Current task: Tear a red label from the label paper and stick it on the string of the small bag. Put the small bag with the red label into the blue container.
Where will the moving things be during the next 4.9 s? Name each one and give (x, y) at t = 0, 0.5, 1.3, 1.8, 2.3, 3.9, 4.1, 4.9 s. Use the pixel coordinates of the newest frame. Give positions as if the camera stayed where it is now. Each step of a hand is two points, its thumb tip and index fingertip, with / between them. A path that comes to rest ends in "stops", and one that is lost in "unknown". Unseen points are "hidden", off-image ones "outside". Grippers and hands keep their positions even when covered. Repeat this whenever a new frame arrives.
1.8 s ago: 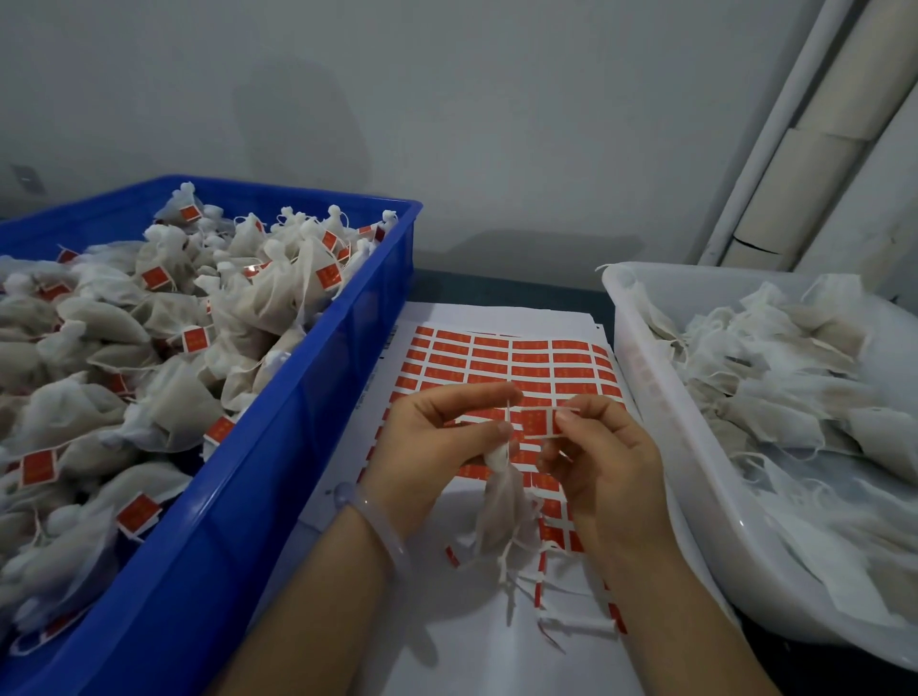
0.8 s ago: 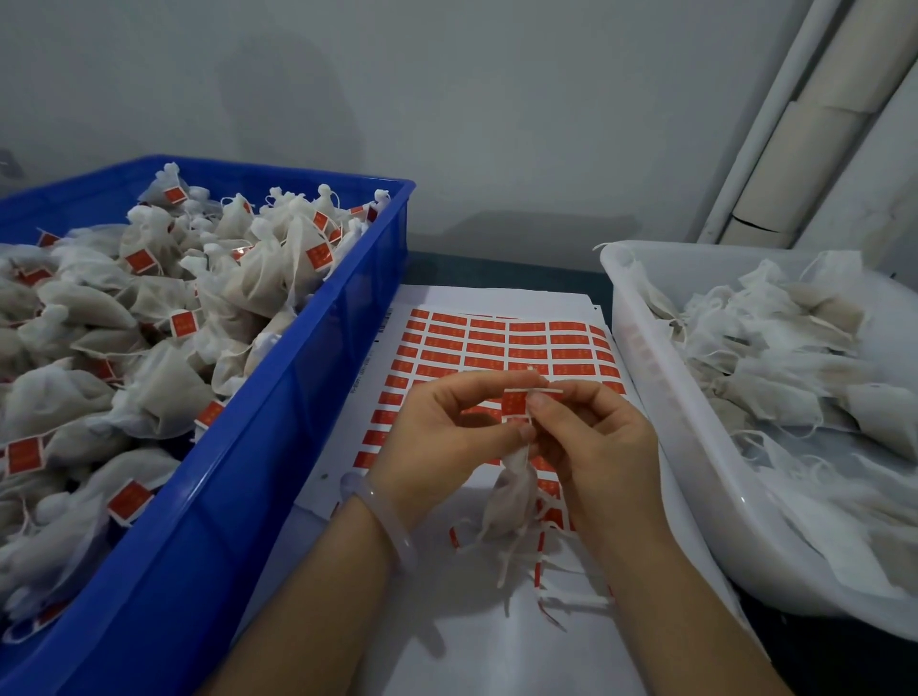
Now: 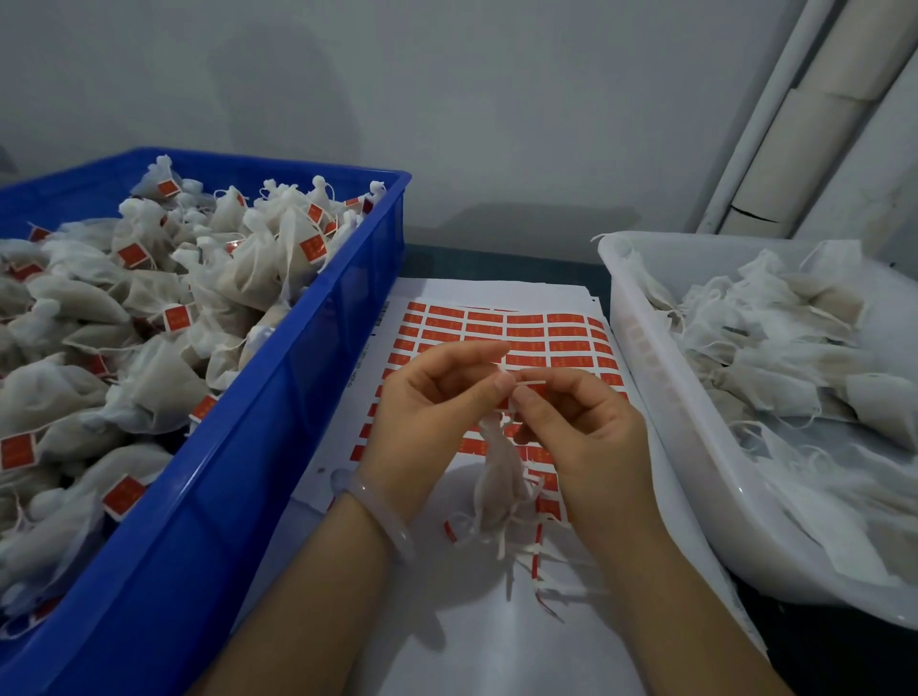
small white drawstring bag: (501, 481) (495, 479) (500, 484) (498, 481) (492, 474) (267, 310) stops
red label: (511, 385) (510, 383) (515, 379) (515, 380) (516, 379) (316, 332) stops
left hand: (504, 377)/(511, 345) (510, 376)/(496, 346) (510, 378)/(519, 355) (502, 375)/(516, 362) (510, 379)/(518, 357) (464, 349)/(497, 374) (465, 356)/(496, 379) (464, 362)/(492, 379)
right hand: (525, 392)/(519, 368) (528, 390)/(520, 374) (538, 385)/(527, 365) (530, 390)/(543, 354) (531, 391)/(532, 374) (416, 261)/(414, 250) (602, 280)/(598, 270) (745, 374)/(773, 373)

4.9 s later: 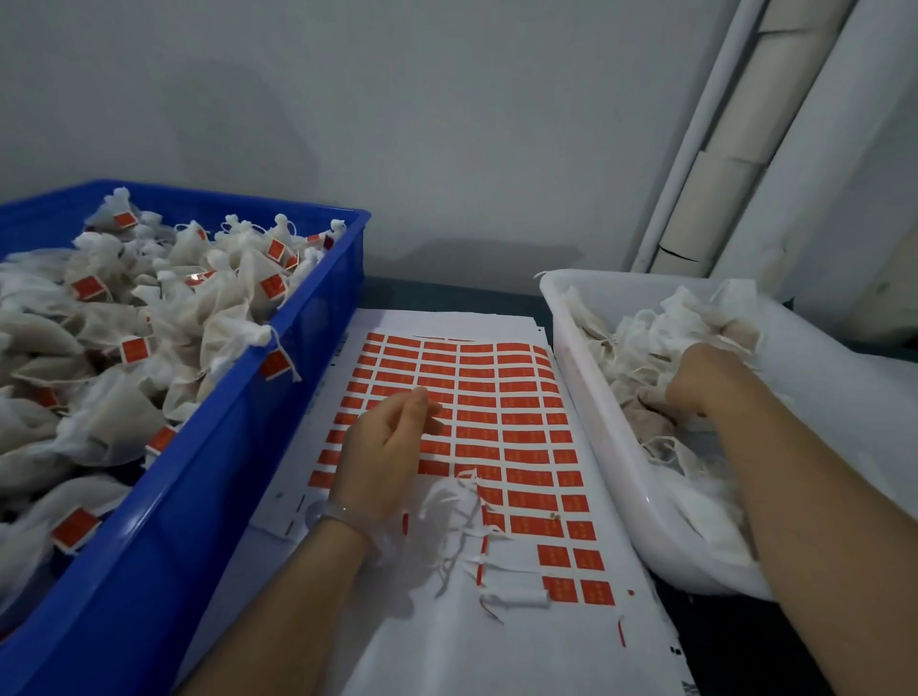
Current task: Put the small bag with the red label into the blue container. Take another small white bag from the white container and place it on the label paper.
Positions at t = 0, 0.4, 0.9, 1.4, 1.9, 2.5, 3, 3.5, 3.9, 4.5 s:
small white drawstring bag: (653, 416) (656, 380) (633, 414) (635, 412) (635, 412) (635, 412) (635, 412) (700, 455) (697, 448) (671, 409)
right hand: (664, 396)/(686, 394) (666, 344)/(642, 343) (614, 396)/(614, 394) (680, 435)/(683, 437) (692, 447)/(682, 443) (641, 434)/(646, 429) (686, 459)/(688, 455) (701, 461)/(676, 451) (683, 418)/(665, 424) (679, 365)/(661, 357)

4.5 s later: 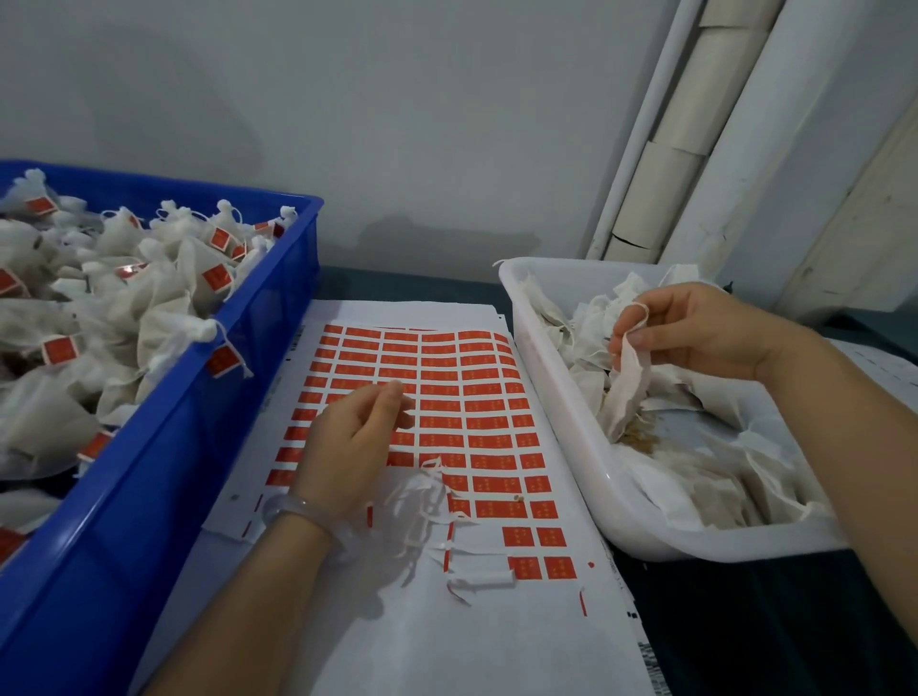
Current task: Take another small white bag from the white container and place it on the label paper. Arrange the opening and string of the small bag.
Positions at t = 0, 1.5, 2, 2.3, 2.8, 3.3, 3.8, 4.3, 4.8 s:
small white drawstring bag: (624, 390) (390, 450) (380, 454) (371, 434) (413, 439) (413, 435) (394, 445) (418, 454) (410, 447)
left hand: (389, 385)/(412, 399) (414, 390)/(413, 390) (392, 395)/(390, 397) (374, 364)/(382, 390) (412, 411)/(416, 396) (401, 403)/(401, 390) (400, 381)/(408, 398) (416, 414)/(420, 426) (400, 401)/(418, 408)
right hand: (630, 348)/(614, 341) (426, 388)/(424, 388) (469, 371)/(459, 383) (457, 376)/(440, 386) (419, 396)/(415, 397) (419, 392)/(422, 399) (397, 408)/(398, 405) (418, 397)/(417, 392) (427, 387)/(404, 396)

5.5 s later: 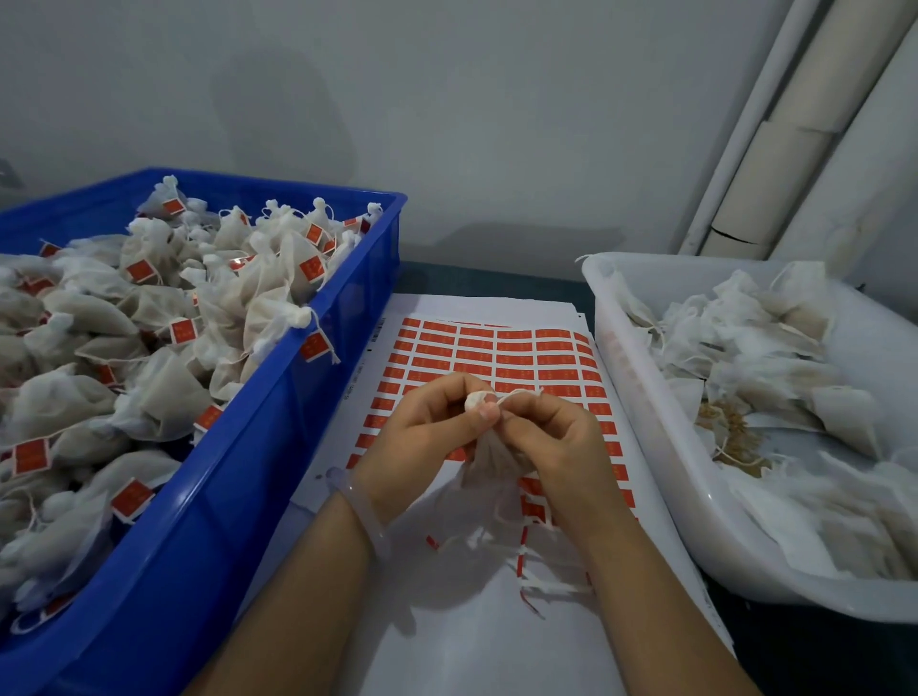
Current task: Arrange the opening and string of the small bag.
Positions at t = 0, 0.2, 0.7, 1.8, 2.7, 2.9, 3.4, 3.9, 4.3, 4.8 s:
small white drawstring bag: (491, 455) (489, 457) (467, 456) (476, 443) (478, 450) (491, 467) (492, 480) (480, 476) (491, 461) (472, 478)
left hand: (493, 404)/(502, 413) (493, 404)/(504, 414) (475, 396)/(485, 393) (470, 392)/(486, 400) (497, 406)/(492, 409) (492, 423)/(486, 417) (497, 462)/(491, 449) (486, 458)/(492, 447) (477, 426)/(484, 435) (475, 416)/(485, 434)
right hand: (492, 407)/(485, 405) (492, 404)/(488, 408) (472, 412)/(482, 412) (477, 402)/(478, 394) (493, 397)/(493, 399) (495, 398)/(496, 399) (489, 409)/(489, 410) (476, 407)/(481, 416) (507, 400)/(502, 400) (527, 377)/(501, 397)

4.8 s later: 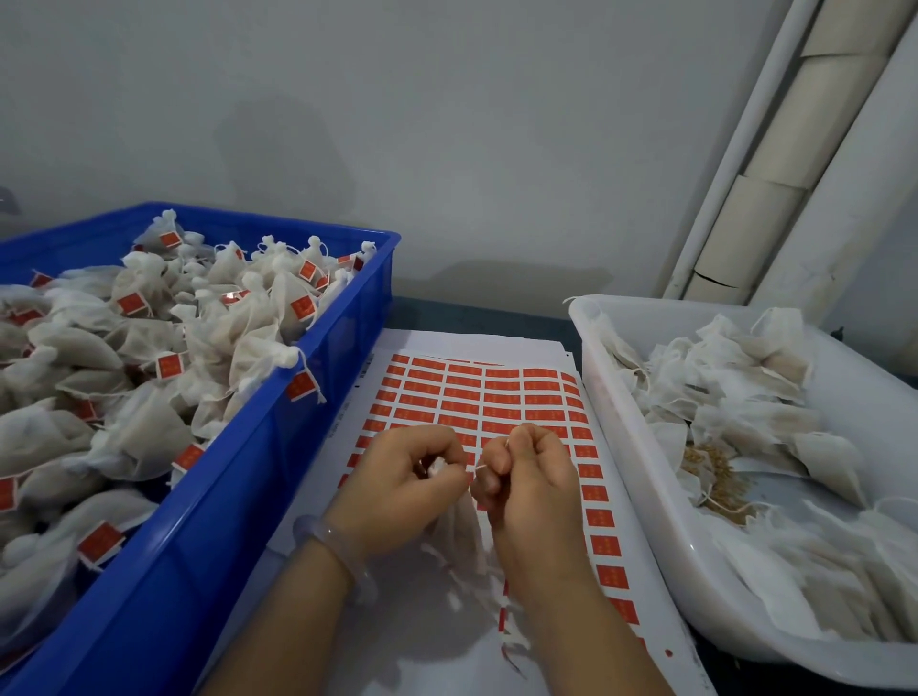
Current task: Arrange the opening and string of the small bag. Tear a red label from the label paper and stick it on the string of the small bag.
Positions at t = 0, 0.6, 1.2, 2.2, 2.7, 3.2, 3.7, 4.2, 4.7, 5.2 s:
small white drawstring bag: (455, 525) (439, 507) (383, 447) (352, 466) (351, 466) (352, 467) stops
left hand: (459, 460)/(469, 480) (465, 457)/(463, 464) (386, 382)/(392, 394) (350, 381)/(357, 390) (349, 381)/(356, 391) (351, 379)/(358, 393) (351, 379)/(360, 389) (360, 380)/(366, 395) (356, 368)/(360, 376) (355, 369)/(360, 376)
right hand: (512, 421)/(486, 441) (505, 421)/(483, 437) (574, 407)/(555, 412) (387, 521)/(360, 488) (381, 507)/(366, 501) (378, 487)/(362, 485) (374, 476)/(366, 482) (370, 498)/(360, 491) (388, 473)/(374, 481) (371, 510)/(355, 490)

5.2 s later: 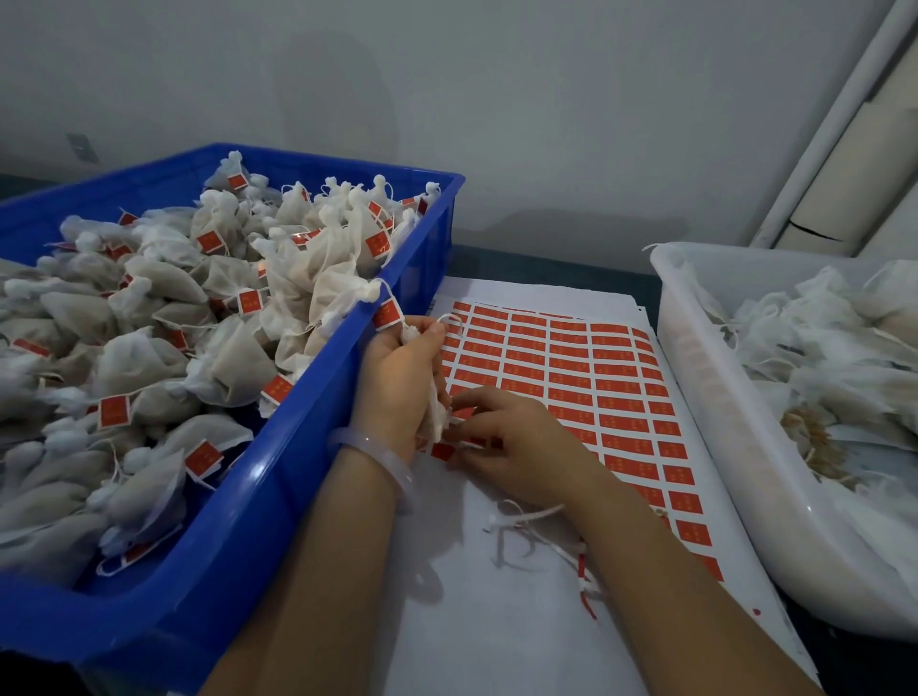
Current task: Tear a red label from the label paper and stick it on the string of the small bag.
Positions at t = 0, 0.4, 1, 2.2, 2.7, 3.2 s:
right hand: (443, 451)/(426, 431) (448, 439)/(426, 423) (440, 453)/(424, 440) (441, 440)/(434, 425) (427, 445)/(416, 442) (430, 408)/(422, 415)

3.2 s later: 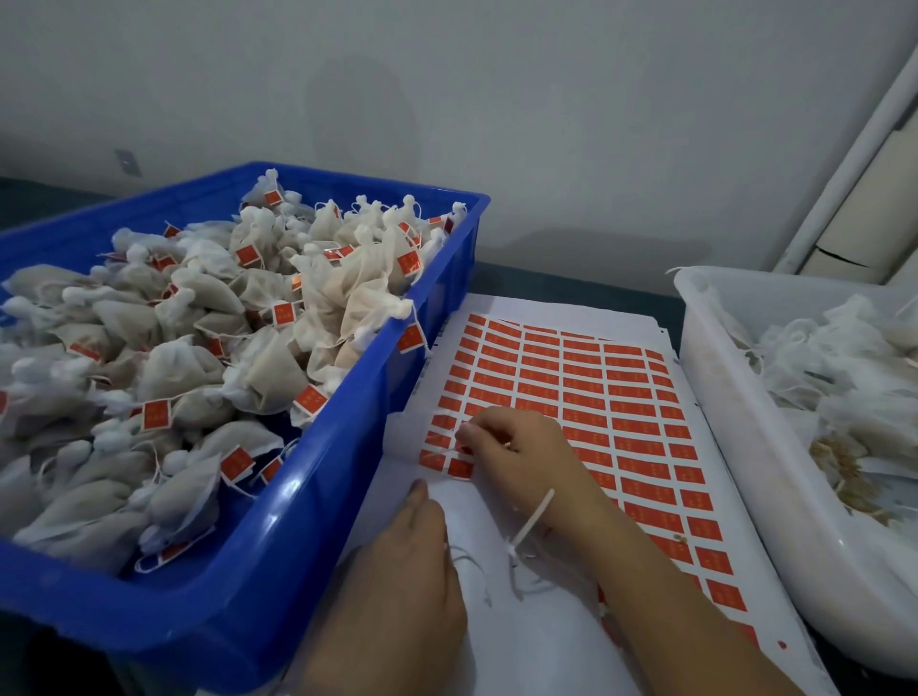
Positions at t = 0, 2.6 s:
left hand: (442, 512)/(433, 458) (448, 481)/(453, 463)
right hand: (454, 423)/(445, 430) (428, 425)/(427, 401)

